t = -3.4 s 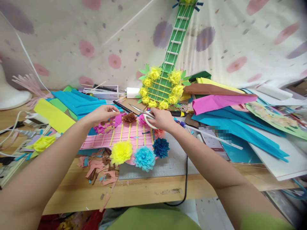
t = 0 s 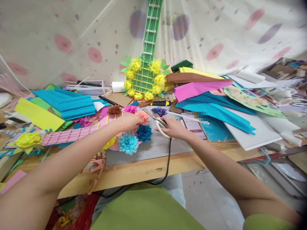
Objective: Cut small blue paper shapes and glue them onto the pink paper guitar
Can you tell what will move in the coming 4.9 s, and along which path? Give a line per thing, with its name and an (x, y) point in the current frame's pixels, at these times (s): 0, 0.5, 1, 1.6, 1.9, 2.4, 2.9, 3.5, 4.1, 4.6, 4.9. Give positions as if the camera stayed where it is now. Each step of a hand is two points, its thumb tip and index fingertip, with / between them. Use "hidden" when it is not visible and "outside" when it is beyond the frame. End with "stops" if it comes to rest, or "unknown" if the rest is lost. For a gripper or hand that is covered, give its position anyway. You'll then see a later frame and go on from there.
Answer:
white-handled scissors: (157, 120) (161, 122) (159, 131) (159, 126) (161, 123) (160, 122) (153, 125) (148, 113) (148, 106) (154, 99) (153, 100)
left hand: (138, 125)/(143, 126) (141, 110)/(137, 112) (131, 99)/(125, 103) (139, 140)/(136, 139) (138, 127)/(133, 128) (127, 97)/(123, 101) (106, 79)/(102, 84) (133, 117)/(134, 117) (129, 99)/(125, 100) (134, 113)/(135, 112) (132, 102)/(131, 105)
right hand: (155, 129)/(160, 124) (160, 131)/(165, 127) (165, 142)/(163, 131) (163, 132)/(165, 127) (162, 130)/(165, 127) (162, 131)/(162, 124) (154, 129)/(158, 125) (149, 120)/(155, 113) (147, 107)/(155, 106) (157, 102)/(162, 97) (155, 105)/(160, 99)

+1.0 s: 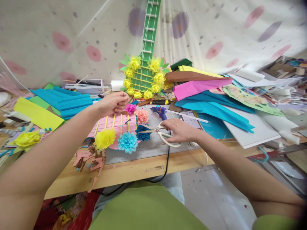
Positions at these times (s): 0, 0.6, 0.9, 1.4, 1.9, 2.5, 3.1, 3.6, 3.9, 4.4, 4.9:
white-handled scissors: (158, 130) (158, 124) (160, 121) (159, 120) (152, 124) (147, 111) (148, 105) (154, 97) (152, 98) (147, 101) (155, 94)
left hand: (130, 98)/(125, 101) (139, 138)/(136, 137) (137, 125)/(132, 126) (126, 96)/(122, 99) (105, 77)/(101, 82) (133, 116)/(133, 116) (128, 98)/(125, 99) (133, 112)/(135, 110) (131, 101)/(130, 103) (127, 90)/(124, 92) (130, 101)/(128, 99)
right hand: (164, 140)/(162, 130) (162, 130)/(164, 125) (162, 128)/(165, 125) (161, 129)/(162, 122) (154, 128)/(158, 124) (148, 118)/(154, 112) (147, 106)/(154, 105) (157, 101)/(161, 96) (154, 103)/(159, 98) (149, 105)/(151, 98) (157, 98)/(162, 95)

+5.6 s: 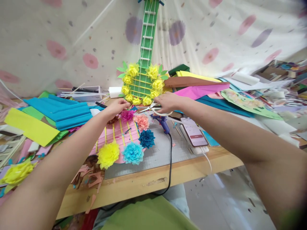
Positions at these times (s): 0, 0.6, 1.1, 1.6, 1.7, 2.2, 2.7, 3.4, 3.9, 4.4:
white-handled scissors: (152, 107) (142, 109) (126, 115) (124, 107) (124, 107) (121, 110) (133, 112) (132, 105) (134, 109) (131, 114)
left hand: (130, 104)/(128, 106) (101, 91)/(96, 94) (93, 124)/(91, 119) unknown
right hand: (153, 113)/(156, 105) (143, 112)/(147, 105) (134, 118)/(135, 109) (133, 112)/(136, 105) (133, 112)/(135, 104) (132, 108)/(140, 107) (139, 111)/(146, 111) (141, 107)/(141, 103) (142, 112)/(142, 108) (134, 106)/(135, 105)

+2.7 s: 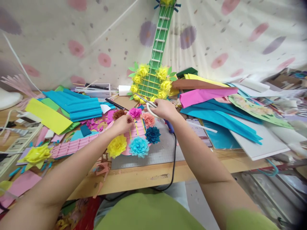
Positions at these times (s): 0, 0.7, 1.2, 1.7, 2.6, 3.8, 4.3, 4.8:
left hand: (133, 124)/(132, 124) (94, 116)/(92, 112) (91, 118)/(90, 113) (93, 122)/(93, 115) (97, 121)/(97, 114) (104, 108)/(107, 106) (90, 112)/(91, 109) (81, 111)/(80, 106)
right hand: (148, 107)/(154, 109) (148, 105)/(149, 101) (149, 110)/(149, 107) (142, 104)/(143, 103) (107, 120)/(107, 109) (103, 109)/(98, 105) (136, 98)/(134, 96) (155, 104)/(156, 102)

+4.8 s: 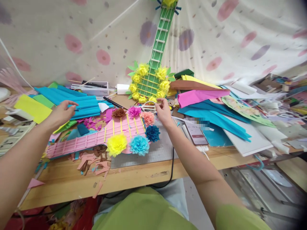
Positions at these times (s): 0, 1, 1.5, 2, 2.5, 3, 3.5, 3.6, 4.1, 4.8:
pink paper guitar with flowers: (119, 128) (119, 129) (116, 127) (109, 113) (112, 112) (115, 107) (109, 95) (108, 95) (104, 98) (113, 104)
left hand: (79, 110)/(78, 104) (101, 130)/(102, 112) (93, 137)/(105, 119) (91, 106)/(102, 100) (88, 95)/(93, 96) unknown
right hand: (155, 104)/(156, 101) (150, 110)/(151, 111) (152, 108)/(149, 113) (151, 120)/(146, 117) (147, 124)/(144, 122) (149, 124)/(147, 122) (155, 114)/(151, 108) (156, 114)/(149, 105) (149, 117)/(144, 110) (150, 125)/(149, 121)

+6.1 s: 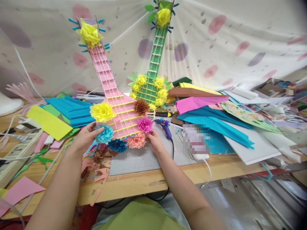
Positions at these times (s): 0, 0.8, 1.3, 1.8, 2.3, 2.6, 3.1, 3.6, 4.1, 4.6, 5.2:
pink paper guitar with flowers: (120, 110) (115, 114) (99, 114) (103, 115) (102, 115) (103, 117) (103, 118) (104, 119) (105, 125) (106, 124) (107, 128)
left hand: (106, 128)/(103, 122) (99, 129)/(98, 125) (80, 125)/(77, 123) (83, 126)/(84, 121) (83, 126)/(83, 122) (84, 127)/(85, 123) (83, 128)/(81, 124) (85, 127)/(86, 124) (87, 130)/(87, 127) (116, 144)/(113, 132) (100, 137)/(103, 133)
right hand: (144, 132)/(145, 129) (141, 134)/(142, 132) (144, 132)/(145, 129) (126, 122)/(132, 119) (127, 122)/(132, 119) (125, 127)/(130, 120) (129, 125)/(133, 118) (123, 132)/(129, 117) (120, 132)/(126, 125) (120, 144)/(125, 128) (119, 147)/(115, 145)

